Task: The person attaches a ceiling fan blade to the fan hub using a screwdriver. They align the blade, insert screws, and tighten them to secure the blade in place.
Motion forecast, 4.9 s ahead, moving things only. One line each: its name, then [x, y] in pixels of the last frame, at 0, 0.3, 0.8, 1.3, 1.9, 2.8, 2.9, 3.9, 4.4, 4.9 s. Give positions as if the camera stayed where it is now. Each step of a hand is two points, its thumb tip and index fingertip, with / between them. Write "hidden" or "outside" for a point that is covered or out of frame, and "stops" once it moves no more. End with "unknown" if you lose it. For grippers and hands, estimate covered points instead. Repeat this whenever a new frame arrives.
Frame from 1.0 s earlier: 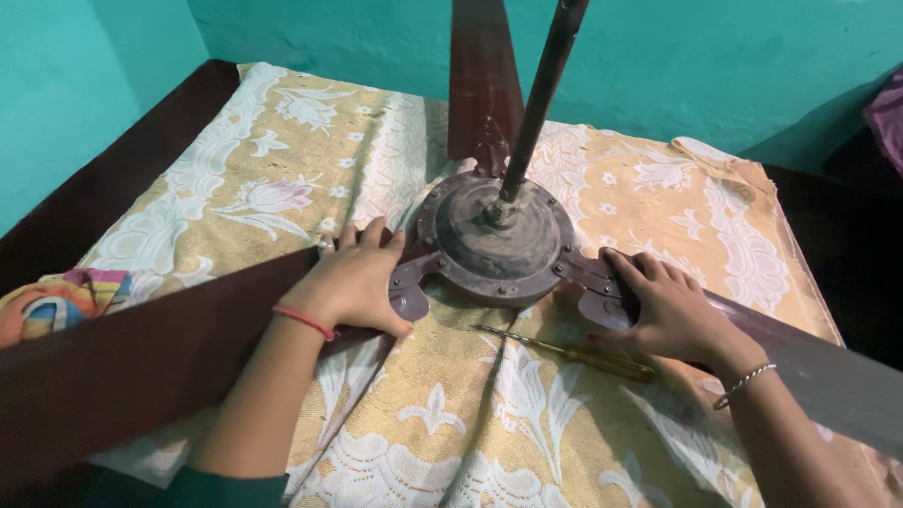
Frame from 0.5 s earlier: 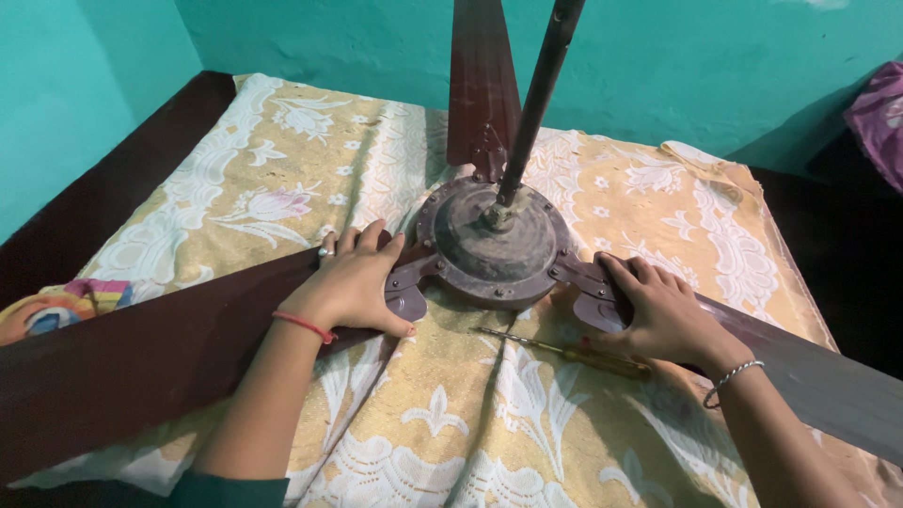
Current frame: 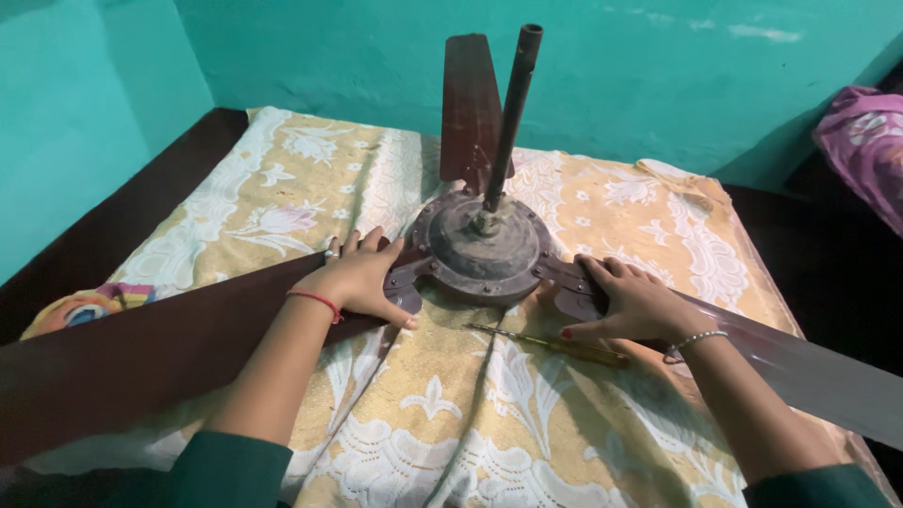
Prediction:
left hand: [405, 332]/[397, 240] [446, 256]/[421, 208] [487, 173]/[465, 126] [331, 207]/[293, 173] [451, 198]/[424, 166] [468, 168]/[449, 156] [456, 154]/[449, 147] [367, 220]/[428, 198] [448, 126]/[439, 128] [513, 215]/[463, 138]
right hand: [570, 339]/[584, 256] [577, 289]/[594, 237] [585, 184]/[615, 135] [511, 238]/[542, 165] [624, 242]/[667, 199] [573, 185]/[579, 169] [601, 166]/[589, 159] [676, 234]/[590, 199] [667, 122]/[621, 130] [547, 201]/[598, 150]

